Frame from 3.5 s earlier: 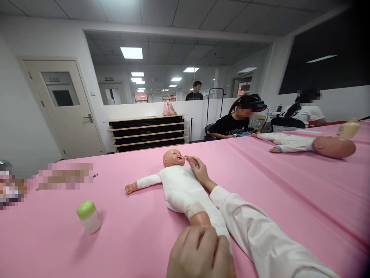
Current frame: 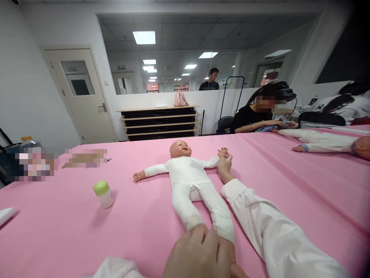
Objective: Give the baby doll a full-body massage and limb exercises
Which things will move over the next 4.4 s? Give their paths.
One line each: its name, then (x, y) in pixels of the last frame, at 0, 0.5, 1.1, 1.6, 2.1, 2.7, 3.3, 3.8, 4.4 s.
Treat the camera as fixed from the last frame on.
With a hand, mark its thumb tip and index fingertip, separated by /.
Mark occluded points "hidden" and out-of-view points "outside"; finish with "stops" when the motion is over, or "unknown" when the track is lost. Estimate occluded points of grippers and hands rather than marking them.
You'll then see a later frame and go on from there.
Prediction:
left hand: (229, 253)/(216, 255) (210, 210)/(220, 207) (218, 248)/(225, 240) (235, 266)/(226, 256) (216, 220)/(221, 220) (234, 274)/(230, 268) outside (183, 181)/(183, 171) (171, 178)/(174, 173)
right hand: (223, 152)/(224, 151) (187, 160)/(183, 155) (205, 151)/(205, 146) (215, 148)/(217, 145) (184, 165)/(179, 164) (225, 153)/(225, 155) (225, 158)/(224, 159) (217, 161)/(218, 157) (198, 171)/(195, 166)

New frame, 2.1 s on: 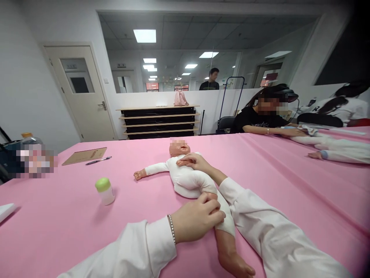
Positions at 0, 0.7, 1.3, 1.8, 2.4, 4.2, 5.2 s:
left hand: (217, 216)/(221, 216) (234, 267)/(229, 261) outside/(250, 277) (183, 179)/(184, 169) (172, 176)/(175, 171) (174, 164)/(177, 166) (216, 162)/(218, 159)
right hand: (185, 164)/(180, 162) (225, 153)/(225, 154) (225, 158)/(224, 158) (217, 160)/(218, 156) (198, 170)/(196, 165) (226, 156)/(224, 157) (220, 158)/(216, 162)

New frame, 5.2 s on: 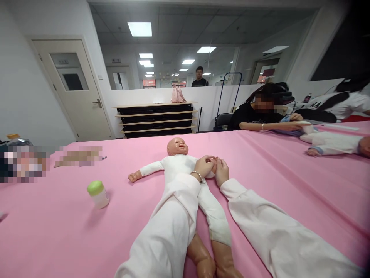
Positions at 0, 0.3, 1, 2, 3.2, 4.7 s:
left hand: (213, 161)/(216, 157) (214, 158)/(213, 158) (215, 162)/(214, 160) (142, 174)/(135, 172) (141, 167)/(142, 167) (144, 167)/(143, 166)
right hand: (218, 157)/(214, 160) (215, 159)/(211, 158) (218, 156)/(215, 161) (224, 157)/(224, 157) (141, 166)/(139, 169) (143, 165)/(143, 168)

